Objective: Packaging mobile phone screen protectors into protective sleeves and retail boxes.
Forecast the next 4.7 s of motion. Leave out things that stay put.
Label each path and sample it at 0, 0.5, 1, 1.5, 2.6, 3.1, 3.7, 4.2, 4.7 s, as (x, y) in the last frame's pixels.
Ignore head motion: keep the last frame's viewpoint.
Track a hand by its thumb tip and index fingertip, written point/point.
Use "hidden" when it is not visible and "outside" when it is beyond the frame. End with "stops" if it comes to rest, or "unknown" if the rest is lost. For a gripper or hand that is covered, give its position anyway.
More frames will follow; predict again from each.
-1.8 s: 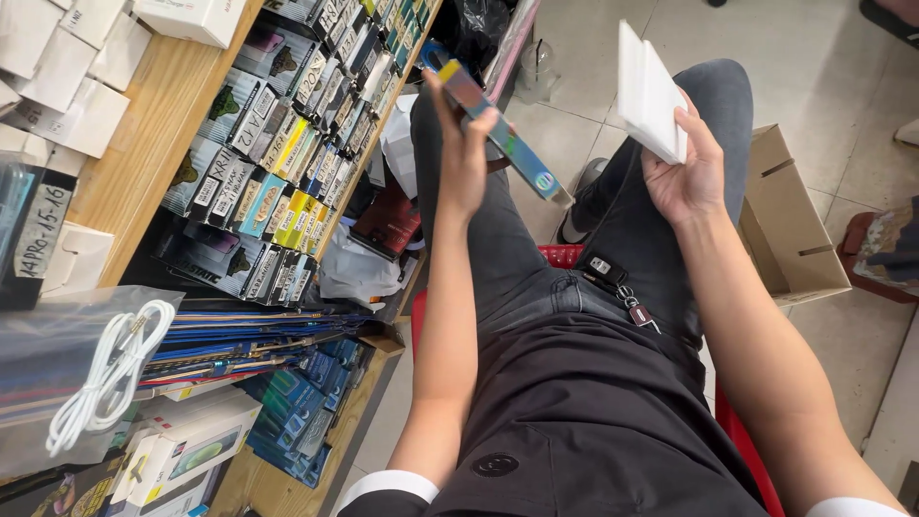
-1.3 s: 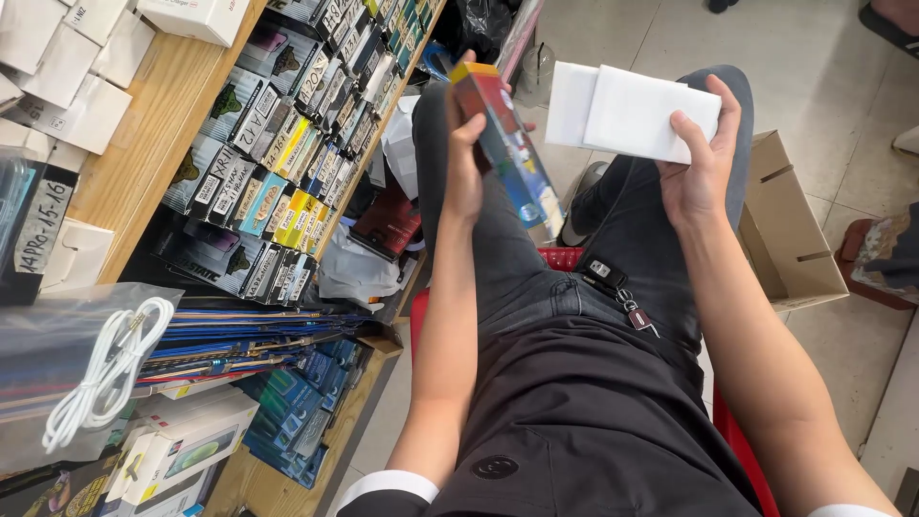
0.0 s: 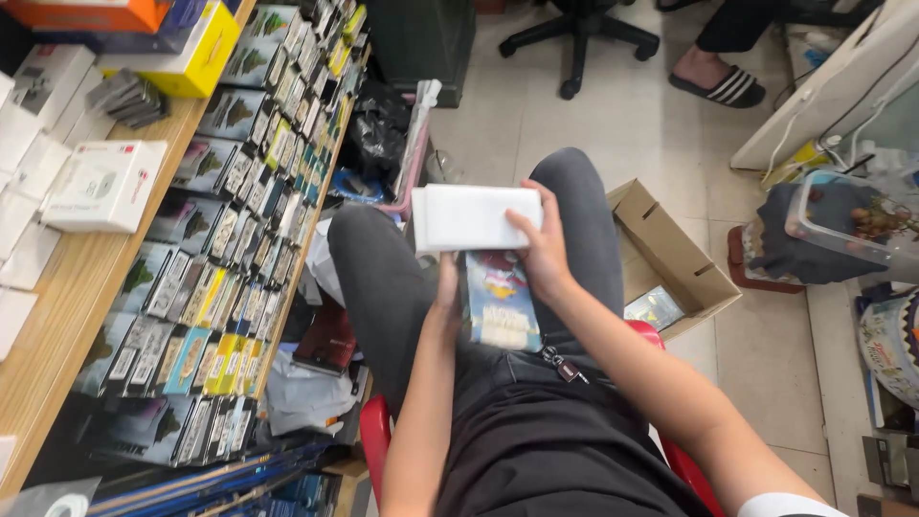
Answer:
colorful retail box: (498, 292) (494, 296) (458, 290) (478, 191) (673, 257) hidden hidden hidden hidden
stack of white sleeved screen protectors: (477, 218) (475, 212) (447, 214) (448, 160) (427, 139) (411, 136) (399, 137) (396, 137) (409, 129)
left hand: (453, 225)/(484, 232) (471, 230)/(483, 225) (444, 213)/(451, 191) (426, 148)/(454, 154) (409, 103)/(429, 141) (386, 118)/(415, 129) (373, 120)/(405, 129) (374, 117)/(401, 130) (374, 104)/(409, 144)
right hand: (510, 211)/(528, 183) (502, 220)/(516, 214) (480, 235)/(479, 233) (495, 221)/(492, 180) (675, 263)/(691, 257) (486, 102)/(466, 121) (255, 50)/(269, 77) (359, 35)/(362, 59) (427, 132)/(420, 116)

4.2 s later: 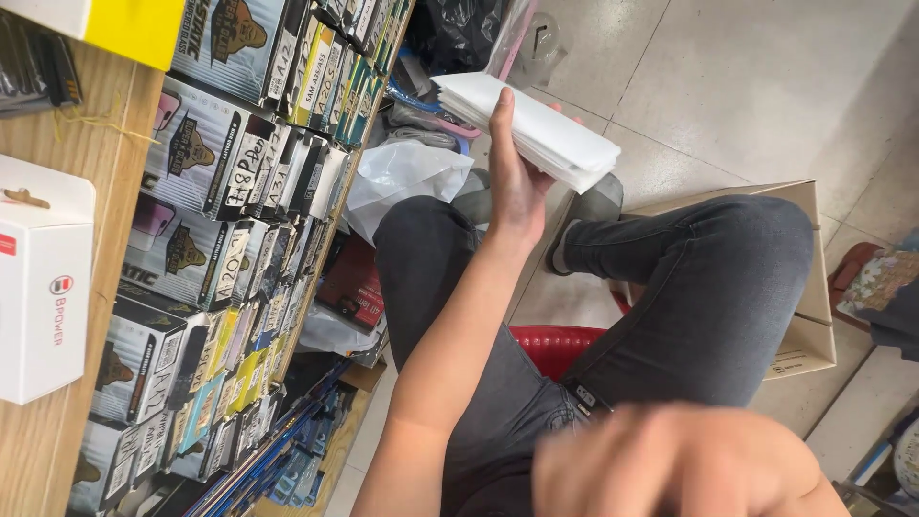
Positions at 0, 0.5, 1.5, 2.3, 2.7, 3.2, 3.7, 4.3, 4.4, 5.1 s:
stack of white sleeved screen protectors: (527, 129) (554, 112) (598, 137) (586, 119) (572, 111) (573, 117) (558, 108) (554, 99) (570, 96) (538, 104)
white paper sleeve: hidden hidden (603, 135) (591, 135) (666, 82) (876, 67) (749, 61) (571, 134) (581, 141) (711, 22)
dark screen protector in translucent sleeve: hidden hidden hidden hidden (585, 129) (582, 128) (570, 122) (601, 62) (613, 67) (571, 116)
left hand: (504, 96)/(535, 98) (511, 72)/(532, 103) (563, 113)/(627, 113) (574, 118)/(610, 103) (563, 114)/(583, 106) (555, 112)/(577, 107) (546, 108)/(565, 104) (542, 124)/(562, 107) (551, 129)/(565, 105) (544, 108)/(537, 89)
right hand: (650, 213)/(588, 173) (583, 132)/(585, 101) (631, 91)/(666, 78) (617, 96)/(603, 86) (689, 55)/(685, 26) (859, 42)/outside (810, 14)/(770, 30) (595, 110)/(600, 79) (613, 99)/(646, 62) (702, 76)/(658, 71)

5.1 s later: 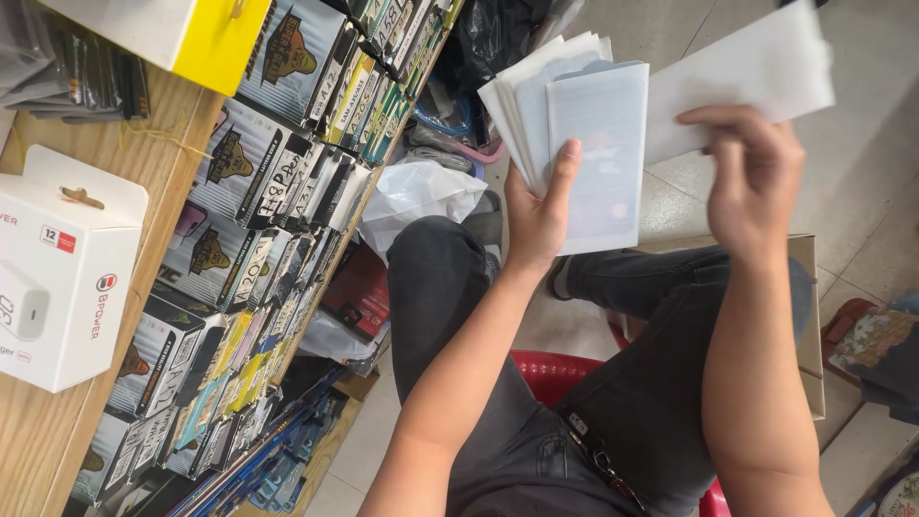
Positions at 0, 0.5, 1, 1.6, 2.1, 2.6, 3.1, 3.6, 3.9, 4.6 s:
stack of white sleeved screen protectors: (567, 144) (561, 132) (580, 138) (564, 133) (548, 125) (541, 136) (558, 142) (554, 133) (560, 144) (550, 130)
white paper sleeve: (737, 86) (799, 71) (788, 84) (754, 84) (657, 141) (697, 119) (800, 104) (641, 175) (742, 131) (645, 158)
dark screen protector in translucent sleeve: (597, 158) (687, 132) (684, 138) (657, 143) (598, 154) (598, 160) (609, 164) (601, 164) (689, 122) hidden
left hand: (574, 149)/(567, 129) (551, 146)/(558, 127) (585, 156)/(583, 160) (614, 167)/(594, 137) (599, 156)/(579, 120) (559, 152)/(558, 137) (561, 152)/(566, 138) (575, 153)/(576, 134) (547, 145)/(556, 128) (590, 165)/(541, 118)
right hand: (724, 134)/(683, 124) (713, 122)/(719, 125) (707, 119)/(717, 136) (673, 128)/(693, 128) (620, 153)/(624, 146) (659, 151)/(648, 133) (796, 123)/outside (647, 161)/(651, 133) (749, 119)/(756, 92) (646, 173)/(596, 150)

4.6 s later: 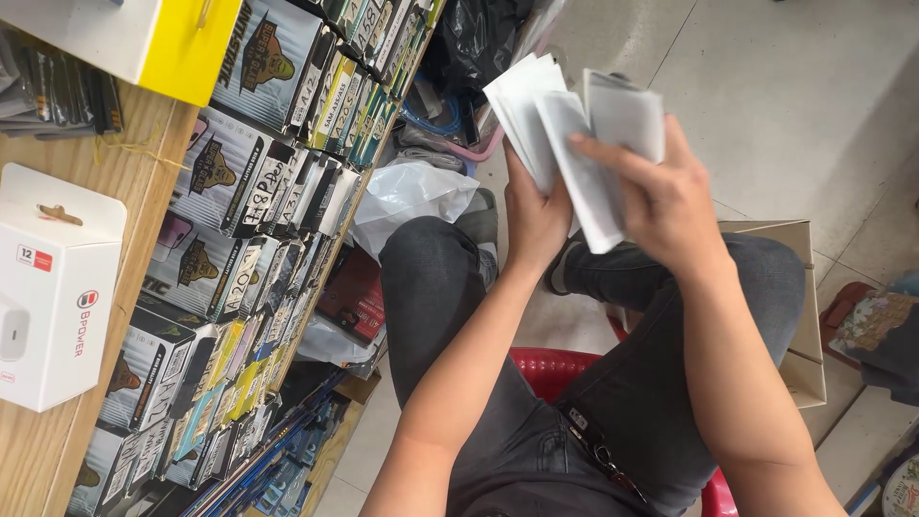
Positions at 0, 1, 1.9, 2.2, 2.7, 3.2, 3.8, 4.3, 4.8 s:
stack of white sleeved screen protectors: (534, 126) (570, 144) (587, 173) (607, 176) (589, 162) (604, 206) (621, 218) (613, 207) (608, 198)
white paper sleeve: (629, 151) (730, 113) (615, 149) (642, 163) (666, 158) (635, 180) (647, 201) (634, 196) (647, 197)
left hand: (575, 161)/(525, 115) (553, 141)/(539, 110) (619, 159)/(585, 117) (629, 159)/(604, 124) (585, 150)/(520, 81) (619, 176)/(618, 195) (657, 200)/(627, 225) (639, 181)/(628, 200) (640, 185)/(633, 176)
right hand: (632, 166)/(580, 145) (739, 102)/(754, 86) (631, 155)/(617, 122) (658, 143)/(674, 85) (714, 127)/(729, 61) (683, 133)/(690, 103) (701, 119)/(698, 118) (685, 135)/(685, 113) (728, 109)/(688, 106)

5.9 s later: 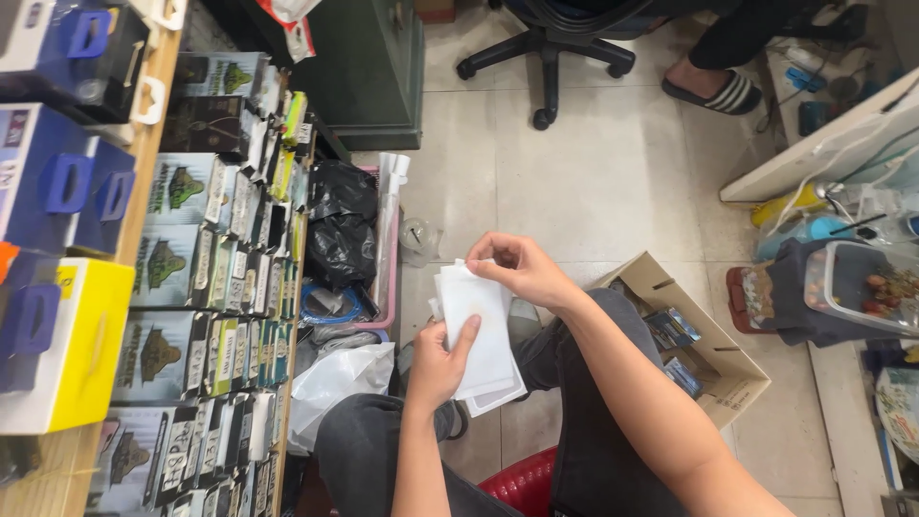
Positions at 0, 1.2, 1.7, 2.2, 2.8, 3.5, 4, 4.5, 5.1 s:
stack of white sleeved screen protectors: (477, 342) (461, 329) (462, 327) (430, 321) (448, 321) (455, 322) (449, 325) (430, 318) (434, 320)
white paper sleeve: (477, 327) (456, 311) (452, 312) (418, 310) (438, 308) (448, 306) (441, 309) (423, 306) (425, 307)
screen protector with gold logo: hidden (495, 236) (471, 256) (428, 256) (453, 253) (469, 256) (460, 256) (434, 254) (436, 253)
left hand: (479, 316)/(474, 350) (443, 301)/(457, 328) (447, 303)/(458, 325) (408, 293)/(430, 307) (430, 300)/(447, 316) (440, 303)/(455, 321) (435, 299)/(452, 322) (414, 290)/(435, 308) (415, 294)/(435, 309)
right hand: (471, 266)/(467, 264) (513, 206)/(507, 211) (469, 229)/(478, 220) (438, 307)/(407, 288) (456, 269)/(438, 229) (461, 253)/(449, 210) (457, 262)/(437, 234) (445, 312)/(415, 288) (450, 288)/(424, 257)

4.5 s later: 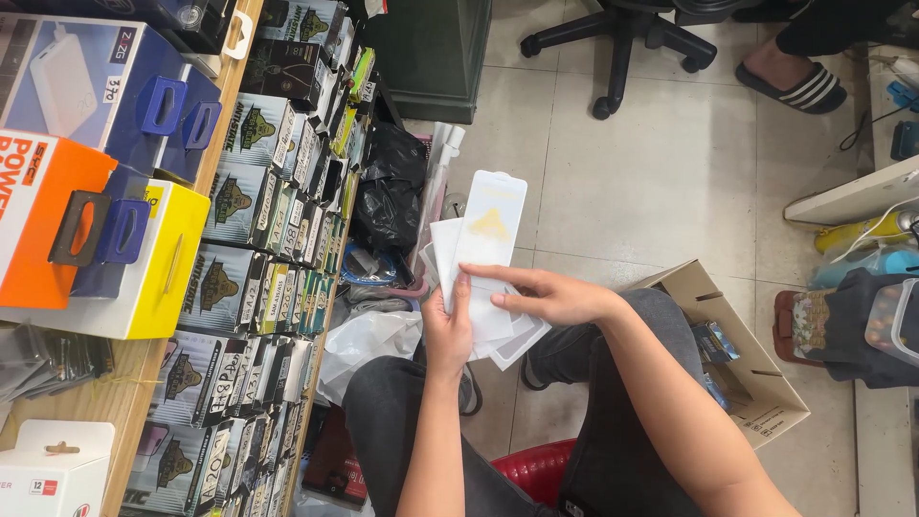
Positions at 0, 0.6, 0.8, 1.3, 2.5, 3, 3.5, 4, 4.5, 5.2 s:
stack of white sleeved screen protectors: (477, 294) (480, 297) (470, 297) (486, 301) (490, 298) (491, 301) (497, 307) (489, 296) stops
white paper sleeve: (471, 281) (473, 283) (461, 284) (480, 286) (486, 285) (489, 287) (487, 291) (500, 290) (505, 294) (508, 294)
screen protector with gold logo: (490, 231) (492, 231) (476, 231) (498, 231) (507, 234) (512, 236) (526, 240) (585, 176) (581, 184) (542, 206)
left hand: (466, 264)/(483, 285) (465, 269)/(482, 287) (452, 264)/(473, 279) (472, 265)/(487, 290) (482, 266)/(496, 293) (489, 271)/(498, 297) (481, 272)/(488, 304) (491, 288)/(497, 295) (498, 293)/(501, 299) (495, 292)/(505, 287)
right hand: (495, 290)/(467, 262) (503, 267)/(479, 233) (493, 303)/(461, 283) (527, 227)/(507, 206) (503, 280)/(474, 250) (539, 223)/(555, 173) (520, 239)/(518, 224) (591, 187)/(594, 162) (582, 198)/(588, 169) (536, 225)/(566, 162)

